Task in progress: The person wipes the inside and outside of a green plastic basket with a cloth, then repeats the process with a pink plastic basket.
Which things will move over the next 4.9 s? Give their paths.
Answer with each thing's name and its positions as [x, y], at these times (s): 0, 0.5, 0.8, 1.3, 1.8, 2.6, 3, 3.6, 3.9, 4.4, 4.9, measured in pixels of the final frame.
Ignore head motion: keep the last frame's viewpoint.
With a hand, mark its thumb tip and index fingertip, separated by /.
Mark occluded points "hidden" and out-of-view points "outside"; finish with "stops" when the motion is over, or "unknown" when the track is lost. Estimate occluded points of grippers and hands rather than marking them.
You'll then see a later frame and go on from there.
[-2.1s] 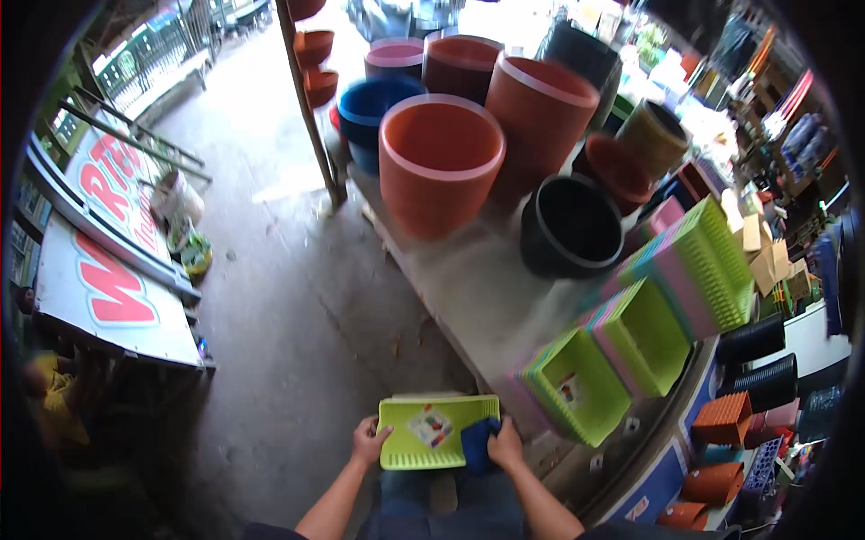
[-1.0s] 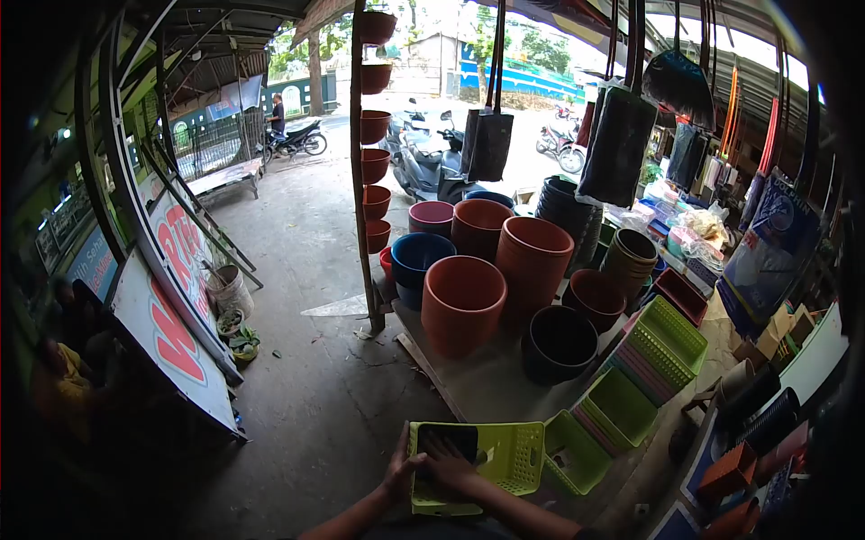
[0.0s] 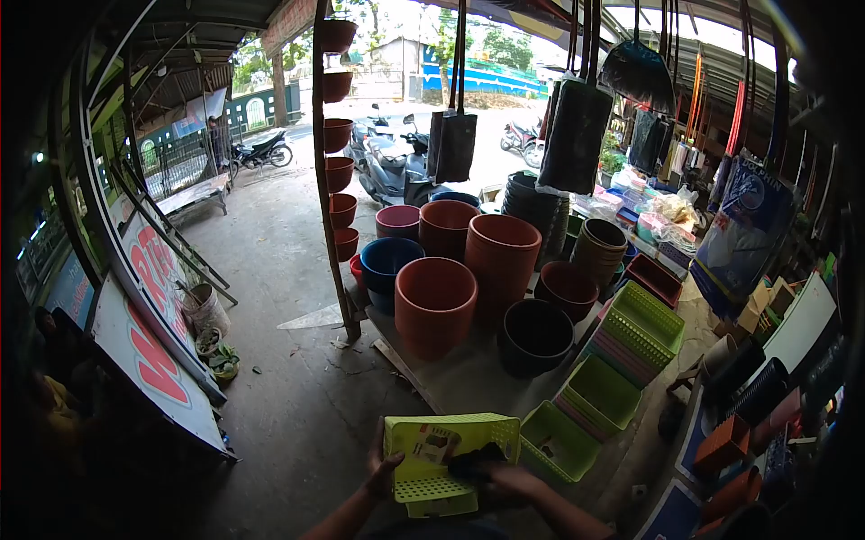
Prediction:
green plastic basket: [451, 456] [473, 454] [483, 466] [489, 465] [450, 462] [457, 481] [453, 484] [460, 486] [458, 485] [447, 489] [463, 439]
blue cloth: [476, 464] [434, 467] [459, 471] [461, 447] [483, 454] [453, 499] [488, 454] [511, 444] [504, 451] [474, 449] [469, 467]
left hand: [401, 457]/[390, 423] [425, 465]/[408, 433] [439, 471]/[418, 434] [428, 453]/[432, 432] [402, 456]/[390, 435] [430, 488]/[426, 471] [438, 490]/[426, 481] [435, 492]/[426, 487] [436, 478]/[433, 476] [435, 441]/[447, 448] [415, 429]/[445, 432]
right hand: [477, 490]/[460, 469] [429, 457]/[416, 469] [477, 448]/[456, 455] [458, 473]/[441, 442] [481, 481]/[472, 451] [467, 511]/[442, 491] [484, 483]/[479, 452] [502, 461]/[510, 436] [490, 459]/[496, 448] [445, 484]/[447, 445] [443, 505]/[443, 473]

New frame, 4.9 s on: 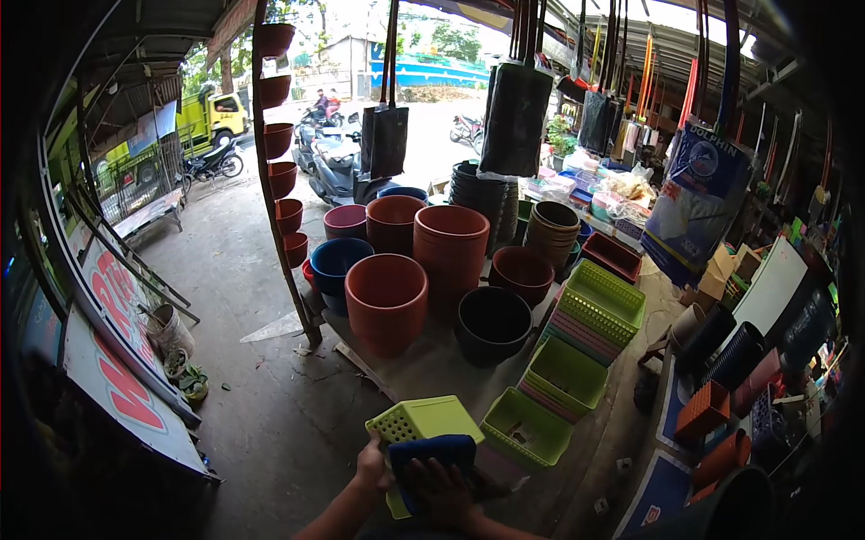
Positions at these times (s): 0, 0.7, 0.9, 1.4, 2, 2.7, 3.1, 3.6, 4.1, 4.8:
green plastic basket: [424, 435] [426, 441] [440, 468] [431, 443] [429, 460] [451, 460] [527, 430] stops
blue cloth: [432, 463] [513, 416] [503, 408] [408, 460] [462, 460] [512, 458] [584, 448] [575, 448] [566, 451] [524, 466]
left hand: [374, 430]/[405, 430] [363, 452]/[395, 451] [357, 447]/[396, 455] [354, 447]/[387, 444] [393, 447]/[417, 447] [449, 456]/[442, 453] [470, 431]/[466, 426] [490, 413]/[488, 406] [490, 419]/[491, 404] [432, 475]/[416, 465]
right hand: [414, 504]/[407, 472] [527, 420]/[514, 410] [512, 408]/[496, 415] [401, 501]/[391, 463] [457, 480]/[478, 449] [503, 482]/[520, 454] [568, 455]/[589, 443] [564, 452]/[578, 444] [557, 468]/[576, 445] [528, 490]/[520, 460]

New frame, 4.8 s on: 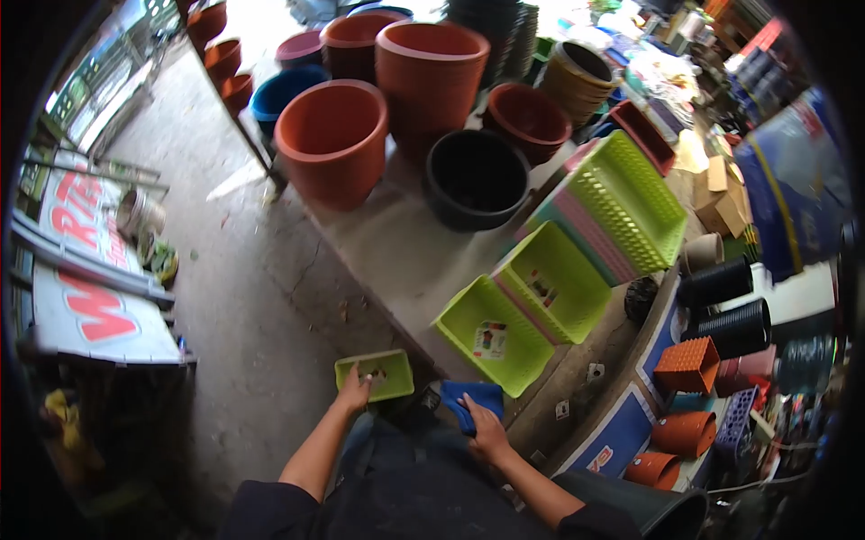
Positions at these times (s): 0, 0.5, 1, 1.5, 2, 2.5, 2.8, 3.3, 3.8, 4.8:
green plastic basket: [374, 375] [374, 375] [375, 379] [373, 392] [446, 435] [550, 488] [581, 526] [555, 514] [525, 500] [530, 501]
blue cloth: [472, 402] [412, 400] [407, 390] [406, 409] [475, 483] outside [581, 511] [569, 497] [527, 493] [525, 517]
left hand: [371, 378]/[357, 360] [338, 409]/[329, 402] [346, 396]/[337, 387] [339, 393]/[332, 389] [408, 430]/[411, 391] [541, 485]/[559, 440] [574, 531]/[607, 484] [542, 508]/[574, 461] [504, 485]/[531, 437] [498, 499]/[526, 444]
right hand: [470, 433]/[468, 396] [415, 398]/[421, 390] [410, 381]/[419, 371] [415, 398]/[429, 395] [491, 480]/[507, 475] outside/[593, 539] [540, 522]/[582, 501] [535, 502]/[573, 480] [479, 501]/[517, 477] [547, 521]/[542, 497]

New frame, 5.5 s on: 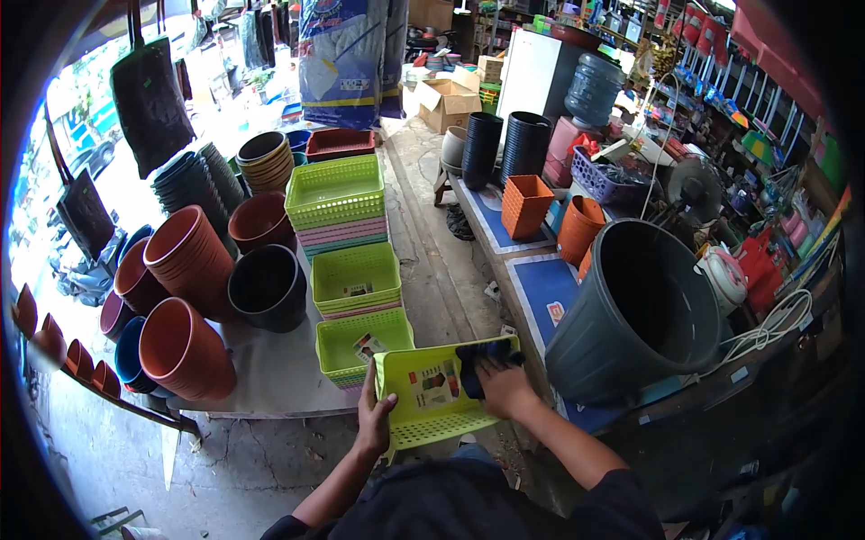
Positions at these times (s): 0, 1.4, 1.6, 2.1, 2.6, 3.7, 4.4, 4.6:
green plastic basket: [446, 391] [438, 389] [429, 395] [422, 409] [399, 385] [396, 367] [397, 409] [404, 390]
blue cloth: [485, 364] [440, 419] [421, 419] [472, 346] [401, 373] [477, 360] [457, 355] [391, 405]
left hand: [393, 401]/[377, 362] [410, 425]/[398, 422] [391, 415]/[390, 412] [385, 448]/[377, 429] [364, 401]/[370, 400] [359, 401]/[380, 394] [328, 403]/[360, 405] [327, 403]/[357, 402]
right hand: [483, 391]/[479, 361] [438, 467]/[430, 415] [425, 466]/[403, 418] [465, 357]/[469, 346] [392, 415]/[370, 365] [447, 380]/[464, 341] [428, 379]/[446, 341] [376, 456]/[365, 405]

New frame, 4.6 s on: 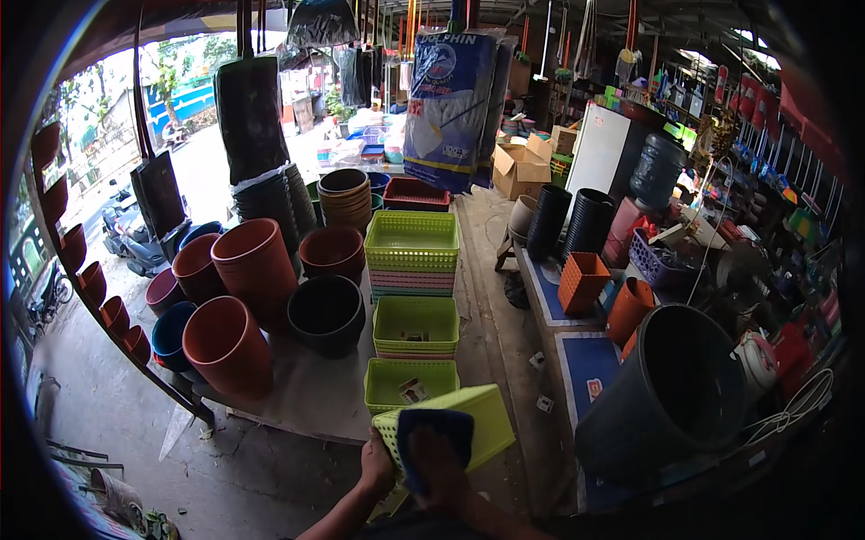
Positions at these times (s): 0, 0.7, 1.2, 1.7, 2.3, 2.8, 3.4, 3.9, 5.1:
green plastic basket: [445, 433] [418, 412] [383, 415] [404, 446] [417, 404] [414, 379] [412, 382] [403, 378] [403, 378]
blue cloth: [435, 441] [426, 441] [441, 432] [466, 441] [481, 404] [463, 378] [463, 378] [391, 451] [403, 483]
left hand: [370, 429]/[398, 435] [353, 420]/[380, 419] [410, 430]/[415, 422] [360, 451]/[344, 426] [363, 424]/[362, 417] [367, 394]/[360, 383] [374, 401]/[355, 392] [371, 500]/[361, 504] [368, 522]/[363, 523]
right hand: [408, 484]/[413, 436] [403, 479]/[411, 434] [416, 461]/[427, 423] [457, 459]/[472, 430] [473, 408]/[481, 392] [457, 385]/[468, 367] [463, 395]/[470, 370] [412, 458]/[389, 438] [404, 478]/[401, 466]

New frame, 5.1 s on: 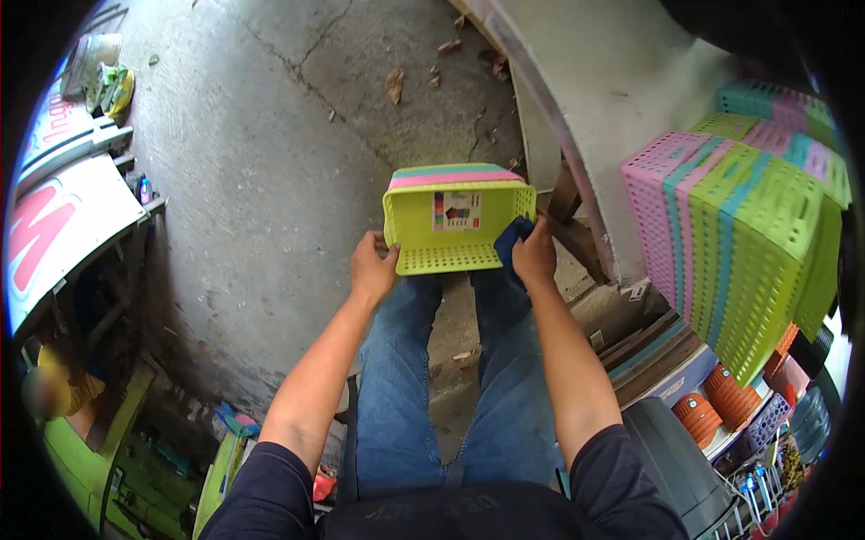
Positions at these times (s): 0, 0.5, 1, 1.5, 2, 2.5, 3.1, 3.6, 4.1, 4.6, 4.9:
green plastic basket: [458, 227] [464, 312] [610, 444] [738, 462] [746, 498] [747, 492] [766, 476] [747, 449] [741, 458] [719, 454] [732, 426]
blue cloth: [512, 243] [567, 396] outside hidden hidden hidden outside hidden hidden [693, 535] outside
left hand: [395, 246]/[385, 240] [367, 341]/[343, 345] outside unknown
right hand: [523, 239]/[540, 221] [588, 389]/[613, 360] [685, 537]/[711, 514] unknown

